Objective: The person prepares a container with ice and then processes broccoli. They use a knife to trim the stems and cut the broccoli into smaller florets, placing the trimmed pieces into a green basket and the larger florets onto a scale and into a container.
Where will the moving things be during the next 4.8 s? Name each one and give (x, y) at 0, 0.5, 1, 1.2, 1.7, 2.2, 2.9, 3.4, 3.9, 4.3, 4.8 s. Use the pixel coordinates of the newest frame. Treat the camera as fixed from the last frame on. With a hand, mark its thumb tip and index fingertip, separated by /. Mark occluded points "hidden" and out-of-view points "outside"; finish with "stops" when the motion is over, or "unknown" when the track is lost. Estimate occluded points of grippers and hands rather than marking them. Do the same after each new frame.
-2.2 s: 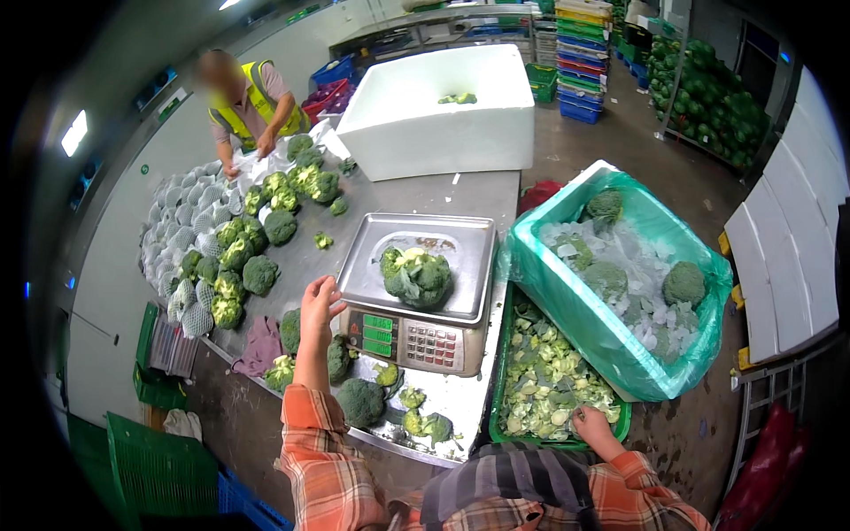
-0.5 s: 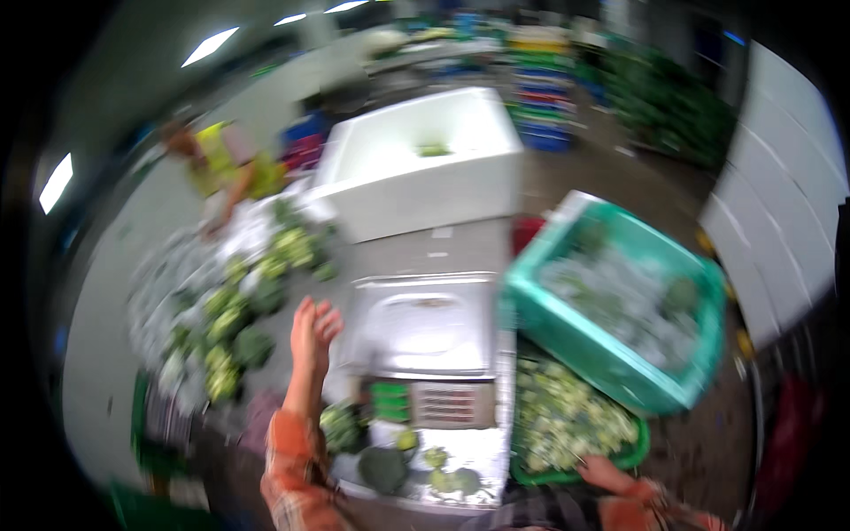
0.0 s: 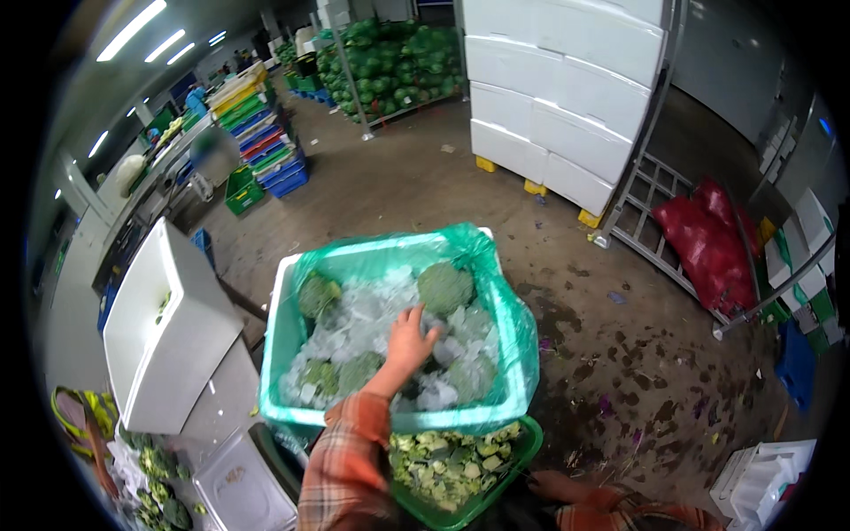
curved knife: hidden (518, 473) (374, 471) (365, 505) (408, 512) (436, 509) (374, 520) (334, 523) outside outside outside
broccoli head: (445, 287) (413, 302) (375, 517) outside (377, 530) outside outside outside outside outside outside
left hand: (438, 331)/(422, 305) (391, 300)/(384, 292) (337, 524)/(353, 508) outside/(340, 530) outside/(349, 525) outside outside outside outside outside outside
right hand: (527, 485)/(533, 483) (521, 481)/(521, 478) (382, 511)/(378, 487) (377, 528)/(373, 511) (426, 508)/(414, 502) (452, 505)/(443, 503) outside (347, 525)/(335, 526) outside outside outside

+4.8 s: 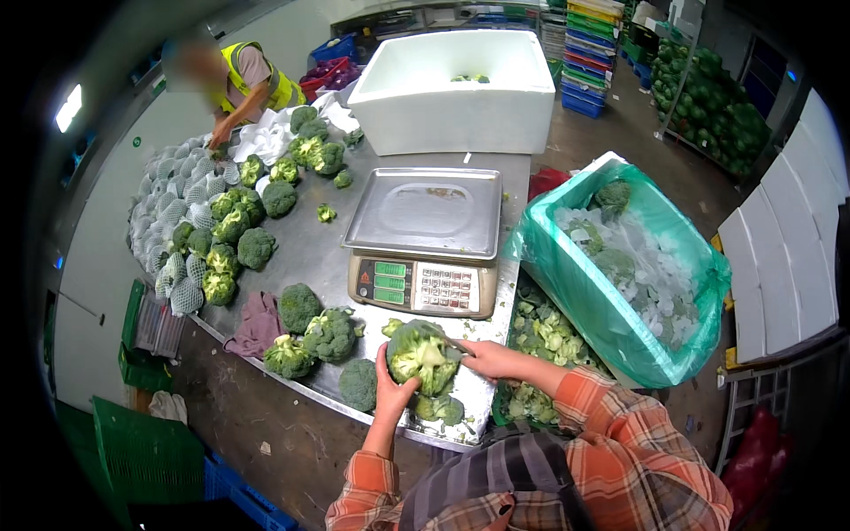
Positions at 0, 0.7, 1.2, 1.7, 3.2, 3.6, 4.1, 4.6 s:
curved knife: (458, 348) (454, 366) (458, 374) (479, 353) (597, 362) (585, 376) (581, 392) hidden
broccoli head: (421, 356) (423, 373) (416, 375) (407, 369) (489, 243) (445, 216) (458, 208) hidden
left hand: (412, 377)/(384, 344) (413, 367)/(390, 344) (409, 388)/(383, 380) (392, 376)/(370, 372) (478, 257)/(451, 254) (380, 200)/(367, 213) (459, 228)/(429, 208) (293, 154)/(296, 147)
right hand: (466, 361)/(447, 340) (481, 379)/(470, 381) (471, 385)/(470, 386) (485, 381)/(481, 384) (592, 377)/(591, 378) (585, 394)/(583, 395) (572, 407)/(576, 407) (556, 414)/(560, 413)

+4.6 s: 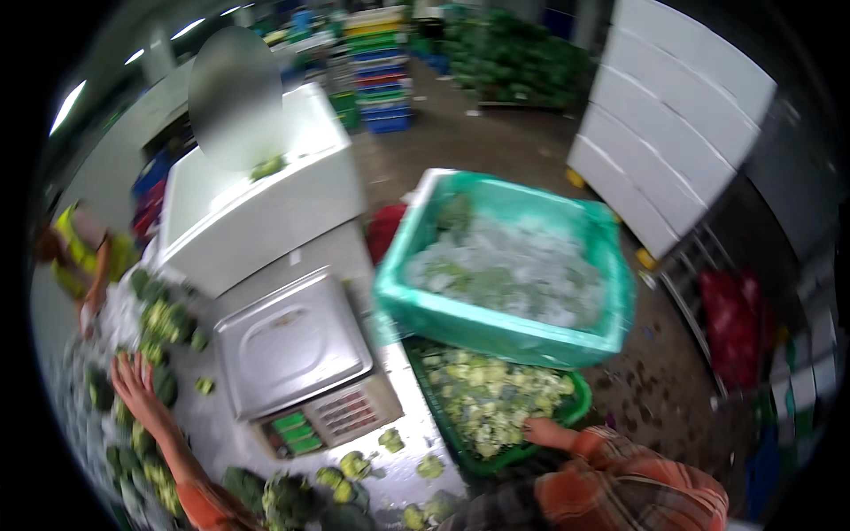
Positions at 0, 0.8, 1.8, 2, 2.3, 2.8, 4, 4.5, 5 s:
curved knife: hidden hidden hidden hidden (529, 407) (448, 442) (404, 479) stops
broccoli head: (489, 285) (494, 293) (500, 275) (493, 278) (438, 414) (405, 475) (357, 525) (378, 515) (383, 504)
left hand: (139, 362)/(138, 350) (506, 300)/(498, 278) (502, 287)/(473, 255) (483, 287)/(469, 274) (398, 431)/(418, 411) (391, 493)/(378, 482) outside/(333, 521) (347, 523)/(347, 505) (398, 524)/(357, 518)
right hand: (524, 434)/(526, 429) (548, 444)/(544, 436) (539, 434)/(534, 421) (549, 426)/(545, 413) (533, 425)/(537, 428) (460, 470)/(456, 462) (433, 476)/(421, 475) (413, 454)/(400, 448) (433, 489)/(424, 484)

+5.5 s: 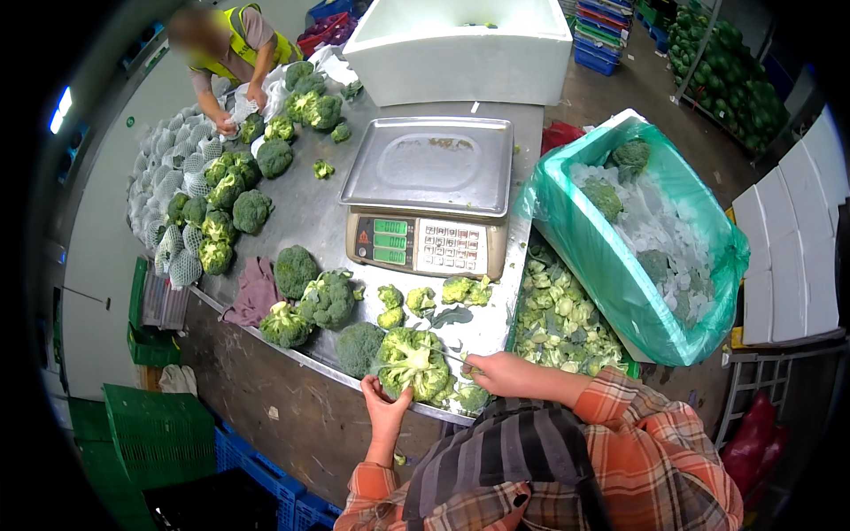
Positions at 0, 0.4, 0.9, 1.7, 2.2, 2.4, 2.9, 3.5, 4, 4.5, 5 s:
curved knife: (454, 356) (453, 360) (459, 354) (527, 331) (455, 378) (478, 356) (537, 329) (477, 349) (458, 354) (491, 341) (473, 302)
broccoli head: (413, 365) (416, 363) (410, 368) (433, 175) (433, 175) (429, 178) (473, 290) (432, 340) (416, 353) (328, 294) (242, 126)
left hand: (410, 388)/(377, 375) (413, 386)/(382, 371) (392, 367)/(387, 348) (385, 167)/(379, 171) (340, 175)/(335, 193) (409, 158)/(377, 176) (465, 295)/(471, 248) (428, 343)/(423, 304) (410, 356)/(394, 326) (278, 290)/(287, 277) (349, 326)/(345, 315)
right hand: (478, 377)/(472, 371) (474, 378)/(474, 378) (482, 370)/(475, 365) (530, 360)/(525, 357) (479, 386)/(474, 380) (493, 372)/(489, 366) (554, 350)/(551, 341) (503, 362)/(497, 356) (489, 365)/(481, 361) (507, 360)/(507, 357) (500, 328)/(478, 310)

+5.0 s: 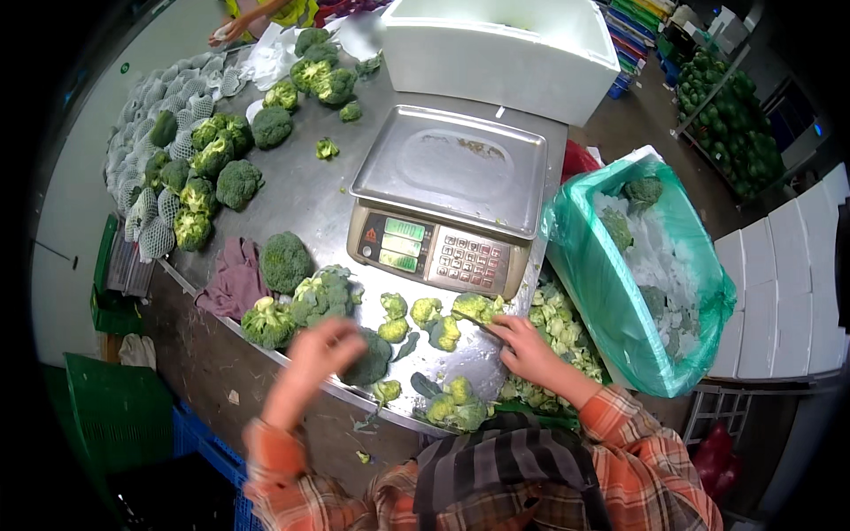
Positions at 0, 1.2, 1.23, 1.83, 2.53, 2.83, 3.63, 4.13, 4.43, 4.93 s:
curved knife: (478, 321) (478, 365) (477, 366) (478, 360) (563, 121) (627, 72) (462, 367) (467, 366) (621, 113) (595, 365)
broccoli head: (367, 357) (367, 357) (367, 357) (367, 357) (367, 357) (367, 357) (343, 349) (325, 352) stops
large handful of broccoli florets: (445, 365) (453, 392) (453, 392) (439, 388) (467, 126) (513, 27) stops
small handful of broccoli florets: hidden hidden hidden hidden hidden (499, 348) (491, 407) (480, 419) (574, 37) hidden
left hand: (350, 343)/(342, 328) (429, 421)/(443, 360) (430, 420)/(441, 360) (448, 403)/(426, 344) (517, 59)/(501, 63) (504, 40)/(477, 19) (320, 357)/(310, 359) (455, 397)/(443, 365) (490, 120)/(448, 69) (603, 232)/(606, 212)
right hand: (504, 350)/(484, 330) (487, 396)/(470, 366) (486, 396)/(469, 366) (475, 379)/(450, 350) (561, 77)/(533, 67) (633, 33)/(619, 27) (463, 408)/(466, 369) (471, 397)/(461, 379) (620, 88)/(600, 88) (588, 376)/(578, 371)

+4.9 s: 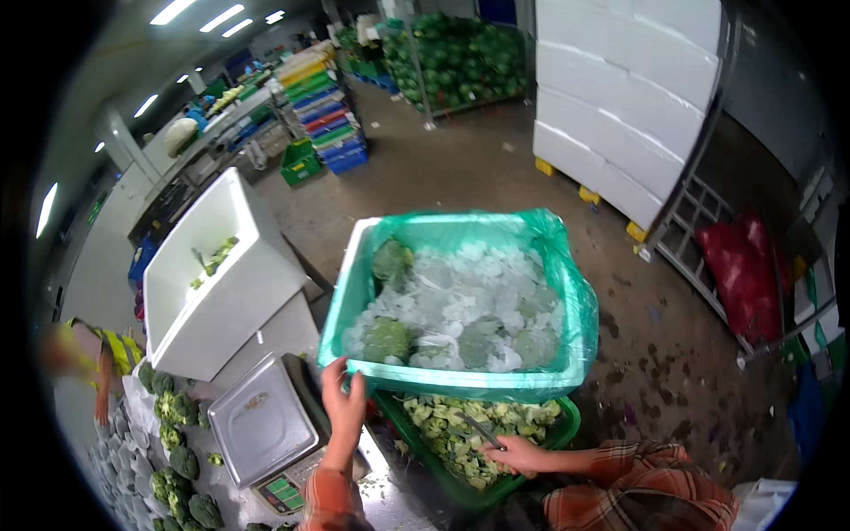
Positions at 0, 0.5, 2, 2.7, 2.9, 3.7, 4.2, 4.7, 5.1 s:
curved knife: (486, 434) (501, 452) (510, 432) (419, 449) (428, 435) (444, 422) (475, 425) (492, 442) (480, 453)
broccoli head: (479, 341) (475, 342) (425, 510) (421, 500) (408, 482) (256, 436) (258, 432) (250, 421) hidden
left hand: (357, 375)/(343, 360) (471, 333)/(451, 323) (402, 522)/(397, 494) (406, 508)/(386, 478) (389, 498)/(373, 472) (273, 450)/(253, 422) (394, 496)/(377, 480) (267, 411)/(234, 400) (131, 480)/(131, 466)
right hand: (485, 452)/(480, 450) (508, 470)/(502, 470) (518, 435)/(505, 432) (427, 487)/(420, 455) (430, 462)/(422, 435) (440, 437)/(433, 436) (471, 441)/(467, 440) (486, 458)/(487, 460) (474, 469)/(475, 472)

